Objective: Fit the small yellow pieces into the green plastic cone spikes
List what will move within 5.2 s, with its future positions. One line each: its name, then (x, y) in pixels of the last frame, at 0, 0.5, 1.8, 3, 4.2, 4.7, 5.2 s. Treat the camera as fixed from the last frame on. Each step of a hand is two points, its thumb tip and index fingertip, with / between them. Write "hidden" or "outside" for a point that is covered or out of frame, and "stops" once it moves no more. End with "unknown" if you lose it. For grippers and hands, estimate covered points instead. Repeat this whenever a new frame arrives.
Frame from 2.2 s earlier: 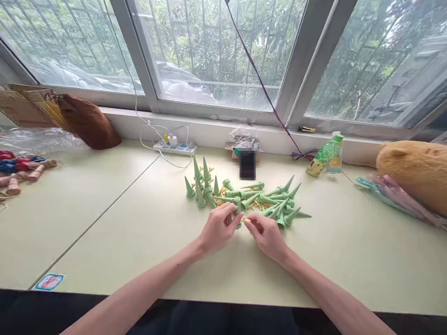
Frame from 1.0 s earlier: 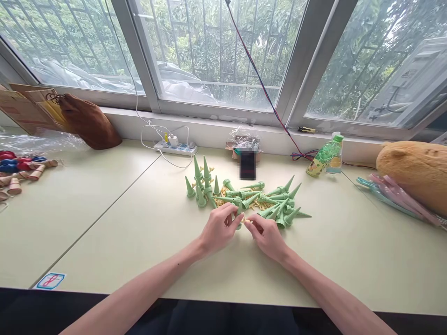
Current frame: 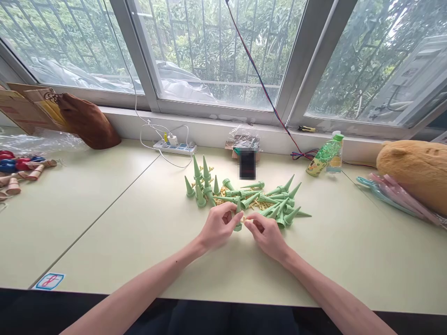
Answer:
green plastic cone spike: (238, 216) (237, 216) (237, 216) (247, 231) (181, 197) hidden hidden
left hand: (242, 214)/(236, 218) (247, 216)/(244, 219) (245, 214)/(242, 216) (243, 230)/(254, 226) (195, 196)/(189, 202) (195, 201)/(188, 198) (204, 194)/(201, 184)
right hand: (247, 223)/(246, 225) (247, 224)/(246, 230) (248, 221)/(247, 224) (253, 216)/(257, 228) (242, 229)/(248, 236) stops

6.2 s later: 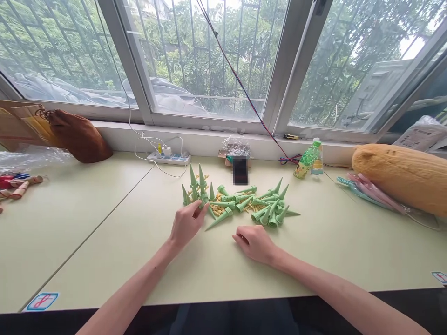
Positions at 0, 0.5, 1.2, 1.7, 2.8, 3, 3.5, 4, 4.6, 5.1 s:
green plastic cone spike: hidden (173, 192) hidden hidden (171, 190) (199, 195) (223, 207) (231, 211) (233, 211) (242, 225)
green plastic cone spike: (186, 196) (186, 196) (180, 192) hidden (198, 197) stops
green plastic cone spike: (277, 187) (277, 187) (277, 187) (277, 187) (277, 187) (277, 187) (277, 187) (277, 187) (271, 188) (266, 190)
green plastic cone spike: (283, 194) (283, 194) (283, 194) (283, 194) (283, 194) (283, 194) (283, 194) (283, 194) (279, 193) (274, 196)
left hand: (208, 207)/(198, 216) (179, 193)/(183, 200) (183, 180)/(184, 187) unknown
right hand: (237, 235)/(244, 242) (237, 234)/(244, 242) (236, 235)/(243, 240) (236, 235)/(243, 241) (234, 236)/(240, 241) (230, 236)/(237, 242) (247, 227)/(250, 234) (302, 182)/(289, 184) (287, 182)/(270, 186) (284, 182)/(268, 185)

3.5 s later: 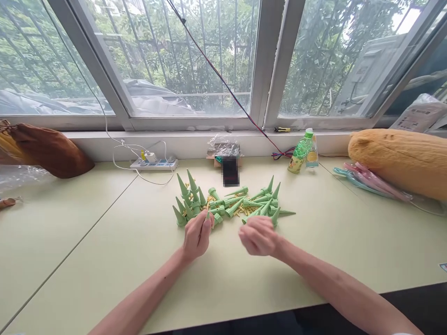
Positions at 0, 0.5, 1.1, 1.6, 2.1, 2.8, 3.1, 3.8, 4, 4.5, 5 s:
green plastic cone spike: (208, 218) (218, 221) (221, 219) (232, 234) (221, 226) (214, 218) (215, 221) (217, 222) (216, 226) (219, 232) (219, 233)
green plastic cone spike: (270, 186) (270, 186) (262, 189) (257, 192) stops
green plastic cone spike: (276, 192) (276, 192) (272, 193) (267, 197) stops
left hand: (207, 221)/(211, 229) (217, 226)/(219, 235) (220, 225)/(219, 236) (230, 239)/(223, 247) (225, 228)/(216, 238) (216, 219)/(207, 232) (219, 221)/(209, 234) stops
right hand: (235, 237)/(240, 244) (295, 180)/(283, 182) (280, 181)/(263, 186) (276, 182)/(260, 185) (288, 220)/(285, 215) (237, 240)/(229, 231) (239, 239)/(229, 226) (239, 237)/(231, 226) (241, 237)/(232, 227) (240, 238)/(231, 227) (236, 237)/(229, 227)

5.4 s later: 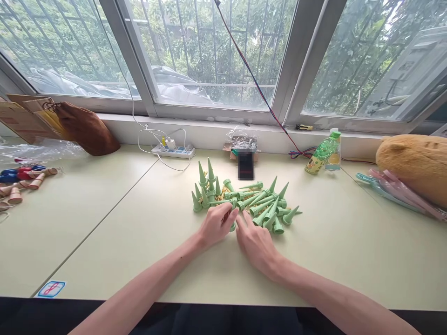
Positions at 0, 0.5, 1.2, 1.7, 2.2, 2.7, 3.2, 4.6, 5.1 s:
right hand: (244, 229)/(239, 222) (249, 229)/(237, 223) (246, 227)/(239, 226) (243, 224)/(238, 219) (243, 222)/(240, 219) (242, 222)/(245, 225) (242, 224)/(247, 226) (251, 218)/(246, 215) (249, 220)/(247, 216)

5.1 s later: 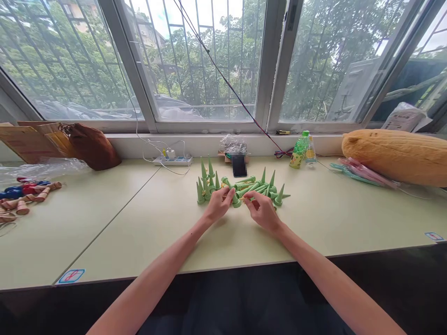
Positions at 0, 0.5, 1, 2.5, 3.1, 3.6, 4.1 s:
green plastic cone spike: (235, 199) (237, 200) (236, 201) (238, 204) (241, 196) (240, 198) (243, 205)
left hand: (236, 190)/(227, 200) (238, 191)/(228, 201) (239, 193)/(228, 201) (240, 196)/(232, 206) (239, 189)/(236, 200) (241, 191)/(239, 202) (245, 198)/(241, 196)
right hand: (245, 200)/(243, 200) (244, 202)/(243, 202) (245, 200)/(245, 205) (244, 202)/(249, 212) (250, 196)/(250, 205) stops

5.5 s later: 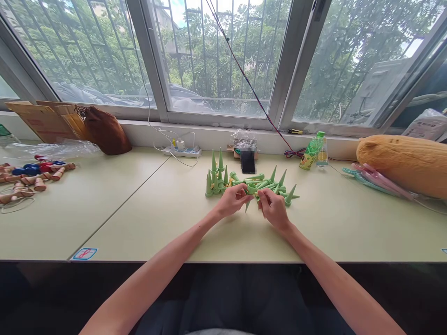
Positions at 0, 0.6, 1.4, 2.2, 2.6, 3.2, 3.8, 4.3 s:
green plastic cone spike: (249, 196) (251, 194) (250, 193) (251, 193) (253, 193) (253, 191) (254, 188) (251, 191)
left hand: (255, 196)/(248, 196) (249, 186)/(245, 198) (253, 191)/(250, 197) (252, 192)/(254, 192) (252, 194)/(254, 191) (253, 197)/(256, 186) (255, 196)/(253, 196) (254, 198)/(255, 193)

